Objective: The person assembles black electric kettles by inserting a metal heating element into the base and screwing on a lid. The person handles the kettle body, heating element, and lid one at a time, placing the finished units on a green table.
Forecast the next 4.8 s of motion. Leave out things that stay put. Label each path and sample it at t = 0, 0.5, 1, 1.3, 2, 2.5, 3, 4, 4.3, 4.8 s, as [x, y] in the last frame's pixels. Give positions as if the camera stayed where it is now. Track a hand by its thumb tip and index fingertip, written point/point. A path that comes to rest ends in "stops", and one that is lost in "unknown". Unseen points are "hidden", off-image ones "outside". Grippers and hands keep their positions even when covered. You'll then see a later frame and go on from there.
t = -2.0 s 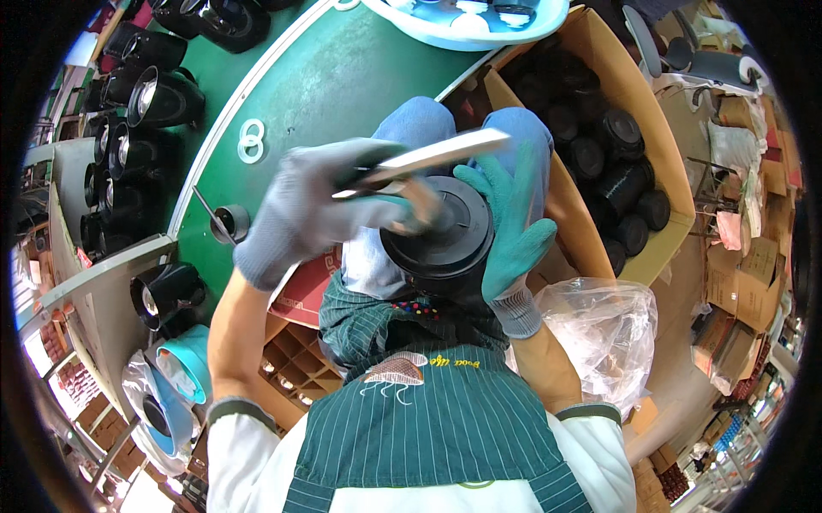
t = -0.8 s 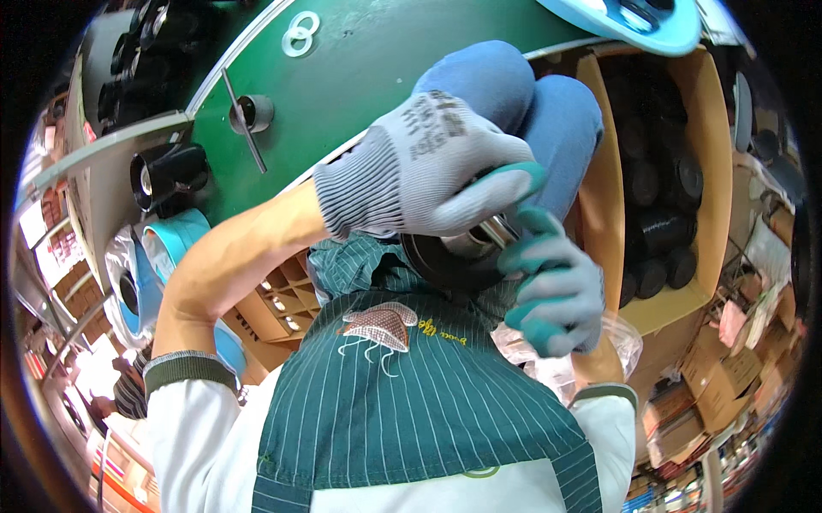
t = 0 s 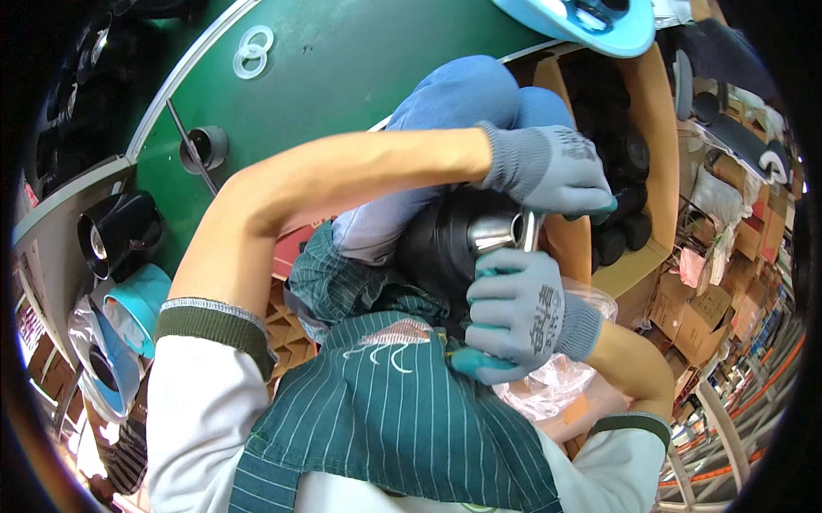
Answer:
black kettle body: [446, 241] [450, 243] [450, 252] [545, 396] [497, 306] [484, 317] [483, 283] outside outside outside
metal T-handle socket wrench: [514, 232] [497, 241] [528, 234] [485, 276] [505, 234] [510, 255] [276, 99] hidden hidden [280, 109]
black and white kettle lid: hidden hidden hidden hidden hidden hidden hidden hidden outside [563, 8]
left hand: [602, 207]/[587, 208] [631, 217]/[572, 242] [625, 235]/[635, 198] [508, 237]/[486, 183] [480, 255]/[471, 180] [453, 256]/[505, 194] [302, 117]/[267, 93] [414, 44]/[357, 12] [425, 47]/[374, 4] [477, 69]/[467, 12]
right hand: [458, 360]/[488, 335] [436, 355]/[433, 334] [429, 366]/[416, 314] [599, 408]/[573, 359] [556, 145]/[544, 192] [591, 263]/[557, 289] [456, 295]/[488, 234] outside outside [529, 45]/[549, 16]

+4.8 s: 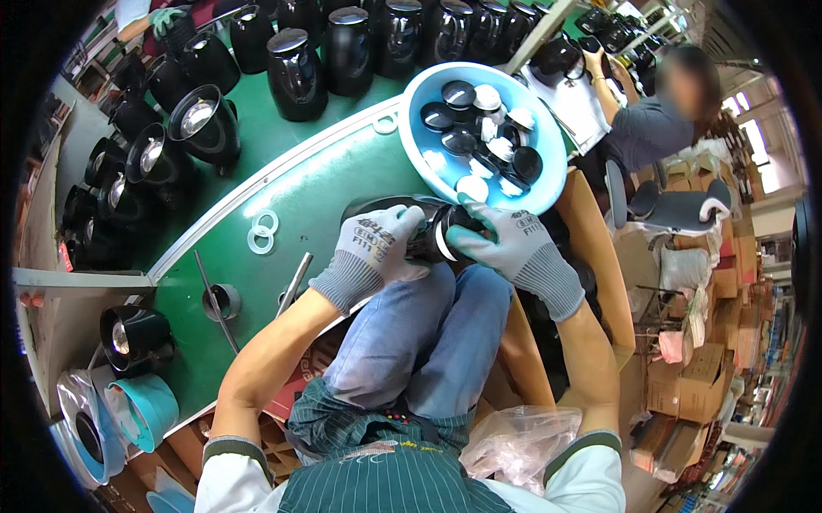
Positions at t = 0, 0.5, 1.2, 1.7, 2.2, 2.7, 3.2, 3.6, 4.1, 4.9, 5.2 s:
black kettle body: [401, 226] [413, 230] [393, 229] [386, 232] [373, 229] [245, 114] [268, 110] [277, 108] stops
black and white kettle lid: [459, 235] [480, 242] [433, 238] [432, 239] [437, 257] [236, 95] [254, 79] [262, 74] stops
black kettle body: [205, 126] [205, 126] [205, 126] [205, 126] [205, 126] [205, 126] [208, 115] [199, 123] [166, 122] [413, 322] [338, 294]
left hand: [423, 267]/[414, 224] [441, 270]/[439, 218] [426, 261]/[438, 207] [428, 263]/[432, 211] [434, 279]/[424, 253] [286, 121]/[260, 132] [215, 143]/[208, 122] [206, 154]/[198, 137] [141, 197]/[136, 149] [349, 310]/[361, 284] [357, 311]/[358, 278]
right hand: [455, 245]/[473, 209] [488, 266]/[475, 211] [477, 252]/[451, 241] [463, 271]/[463, 196] [470, 220]/[475, 276] [311, 189]/[334, 177] [265, 164]/[310, 137] [276, 163]/[314, 134] [216, 177]/[171, 124] [471, 423]/[495, 388] [546, 295]/[558, 293]

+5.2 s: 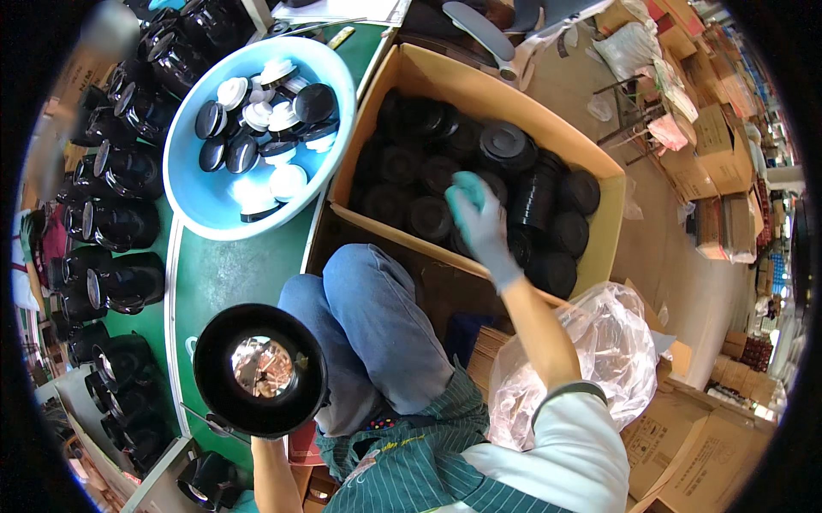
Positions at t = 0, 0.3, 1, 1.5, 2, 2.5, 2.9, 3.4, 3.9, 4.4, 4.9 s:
black kettle body: [261, 369] [278, 386] [294, 412] [330, 455] [321, 431] [316, 421] [305, 410] [310, 413] [299, 428] [324, 392] [391, 420]
round black base cap: hidden hidden [333, 413] [364, 462] [385, 401] [397, 387] [372, 392] [380, 397] [340, 452] [419, 335] hidden
left hand: [277, 376]/[267, 343] [267, 392]/[259, 365] [312, 409]/[312, 373] [334, 436]/[335, 402] [275, 441]/[264, 430] [262, 436]/[240, 420] [264, 416]/[256, 399] [261, 410]/[258, 393] [271, 413]/[265, 391] [270, 434]/[242, 403] outside/[273, 481]
right hand: [449, 210]/[469, 192] [466, 194]/[507, 176] [382, 463]/[310, 422] [392, 481]/[332, 443] [371, 425]/[357, 337] [375, 382]/[341, 346] [350, 399]/[323, 354] [353, 392]/[326, 343] [367, 490]/[301, 389] [391, 307]/[360, 308] [410, 325]/[364, 323]

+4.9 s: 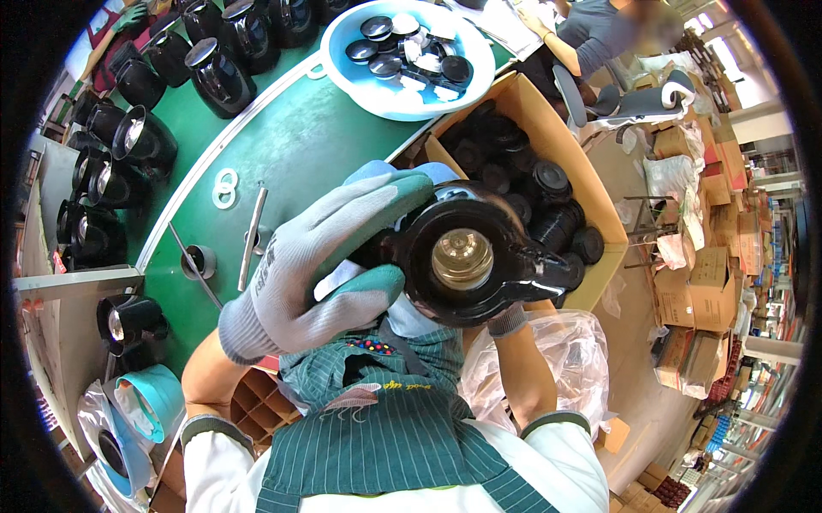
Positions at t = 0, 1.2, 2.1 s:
black kettle body: [465, 254] [391, 239] [389, 289]
round black base cap: hidden [490, 233] [385, 269]
left hand: [381, 299]/[406, 190] [290, 209]/[322, 198] [264, 240]/[226, 223]
right hand: [482, 216]/[444, 203] [494, 286]/[481, 178] [380, 257]/[397, 219]

